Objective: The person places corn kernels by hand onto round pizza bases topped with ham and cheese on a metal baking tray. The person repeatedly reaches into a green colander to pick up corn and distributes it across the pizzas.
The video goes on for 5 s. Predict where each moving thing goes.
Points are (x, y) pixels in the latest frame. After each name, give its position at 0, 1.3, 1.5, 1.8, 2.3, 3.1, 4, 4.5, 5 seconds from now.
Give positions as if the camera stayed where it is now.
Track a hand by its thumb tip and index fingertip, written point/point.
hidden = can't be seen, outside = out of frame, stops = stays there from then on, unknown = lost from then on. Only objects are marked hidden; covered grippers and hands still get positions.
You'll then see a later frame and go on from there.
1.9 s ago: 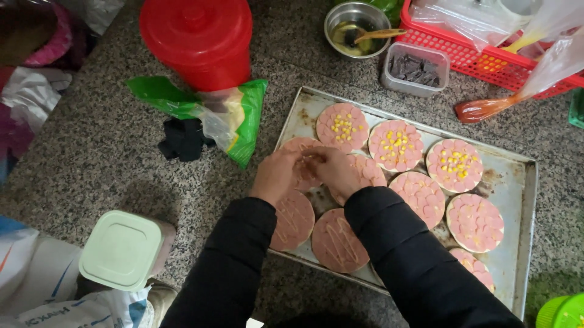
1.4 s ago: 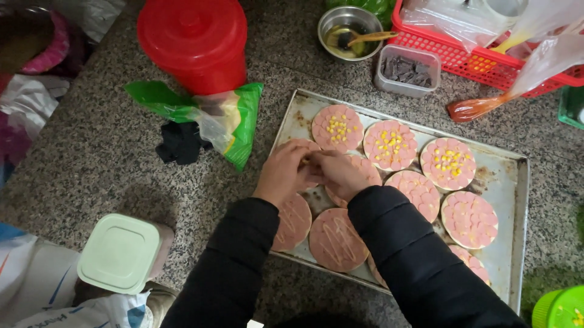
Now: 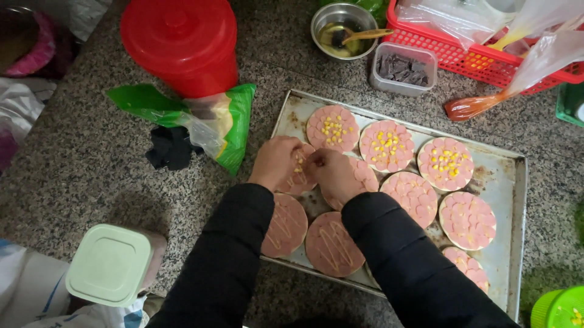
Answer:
handful of yellow corn kernels: (312, 162) (306, 161) (306, 160) hidden hidden (303, 165) (300, 165) stops
left hand: (297, 149)/(301, 148) (288, 149)/(293, 147) (289, 143)/(291, 143) (310, 157)/(307, 149) (303, 160)/(302, 157) (289, 178)/(286, 163) (279, 168)/(279, 164) (313, 172)/(320, 165) (447, 268)/(453, 260)
right hand: (309, 163)/(309, 160) (306, 161)/(303, 157) (310, 150)/(305, 151) (309, 149)/(300, 145) (300, 155)/(295, 153) (307, 173)/(307, 167) (303, 176)/(301, 171) (421, 198)/(416, 191) outside

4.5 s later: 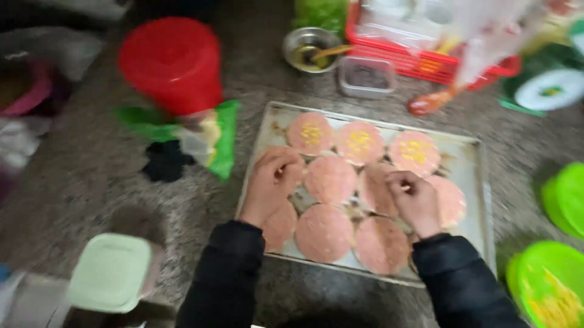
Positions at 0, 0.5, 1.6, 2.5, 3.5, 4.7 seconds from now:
handful of yellow corn kernels: hidden hidden (551, 289) (337, 225) (299, 171) (302, 162)
left hand: (293, 164)/(299, 158) (420, 236)/(425, 229) (493, 278)/(489, 267) (342, 224)/(341, 222) (277, 173)/(271, 180) (267, 163)/(269, 165)
right hand: (393, 183)/(389, 178) (553, 305)/(558, 303) (552, 279)/(534, 273) (334, 213)/(325, 211) (297, 168)/(294, 171) (299, 163)/(294, 159)

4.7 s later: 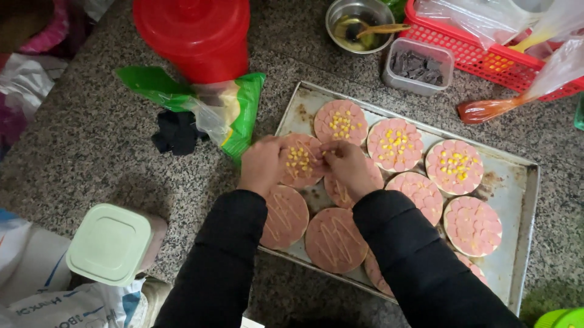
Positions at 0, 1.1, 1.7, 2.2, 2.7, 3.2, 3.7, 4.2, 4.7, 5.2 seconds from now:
handful of yellow corn kernels: (323, 155) hidden (321, 169) (327, 155) (364, 193) (411, 241) hidden hidden hidden hidden
left hand: (285, 151)/(287, 152) (325, 152)/(324, 152) (294, 154)/(293, 154) (298, 145)/(294, 147) (306, 176)/(310, 169) (360, 245)/(365, 240) outside/(502, 308) outside/(526, 312) outside/(532, 308) outside/(535, 314)
right hand: (319, 156)/(314, 150) (321, 143)/(311, 149) (320, 168)/(319, 169) (325, 155)/(327, 151) (311, 166)/(305, 158) (420, 228)/(404, 232) outside (517, 310)/(511, 301) (524, 318)/(525, 320) (543, 317)/outside

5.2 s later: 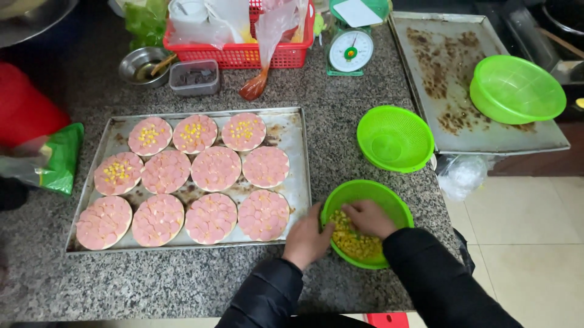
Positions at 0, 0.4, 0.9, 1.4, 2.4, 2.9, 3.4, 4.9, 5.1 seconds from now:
handful of yellow corn kernels: hidden hidden (296, 203) (180, 188) (176, 168) (186, 169) (183, 171) stops
left hand: (334, 224)/(322, 205) (323, 223)/(314, 206) (284, 211)/(279, 195) (167, 179)/(173, 176) (169, 164)/(174, 160) (164, 169)/(169, 159) (159, 153)/(167, 157) (159, 158)/(165, 159) (152, 156)/(162, 156)
right hand: (345, 208)/(349, 223) (357, 200)/(360, 217) (288, 185)/(279, 191) (172, 178)/(171, 183) (163, 158)/(172, 162) (178, 167)/(181, 166) (177, 169)/(180, 167) (184, 164)/(184, 163) (176, 163)/(175, 160)

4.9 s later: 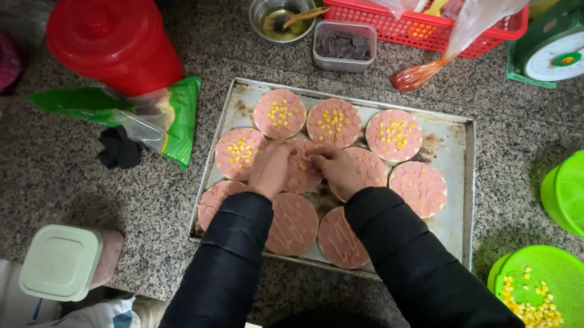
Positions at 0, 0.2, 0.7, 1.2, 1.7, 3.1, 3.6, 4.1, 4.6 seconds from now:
left hand: (297, 153)/(299, 152) (295, 153)/(301, 152) (295, 162)/(302, 154) (310, 158)/(311, 150) (307, 166)/(309, 162) (301, 170)/(307, 167) (299, 165)/(305, 159) (286, 163)/(297, 159) (309, 169)/(313, 159)

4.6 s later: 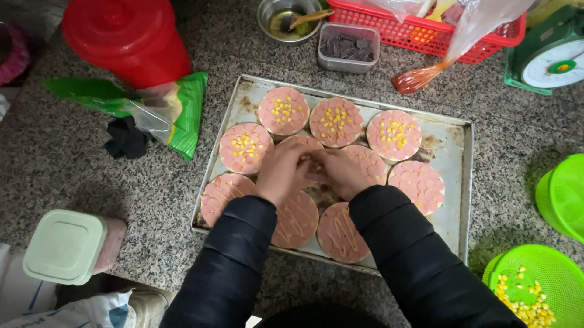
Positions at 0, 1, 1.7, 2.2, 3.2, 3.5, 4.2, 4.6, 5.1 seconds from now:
left hand: (310, 164)/(315, 154) (283, 155)/(289, 150) (281, 155)/(287, 153) (301, 150)/(307, 146) (294, 144)/(297, 140) (294, 148)/(298, 146) (290, 180)/(295, 176) (294, 177)/(296, 170) (275, 168)/(281, 161)
right hand: (309, 154)/(305, 155) (316, 161)/(313, 155) (307, 164)/(303, 159) (317, 151)/(314, 150) (315, 146)/(316, 147) (329, 151)/(325, 148) (318, 162)/(319, 160) (308, 164)/(309, 162) (320, 156)/(317, 158)

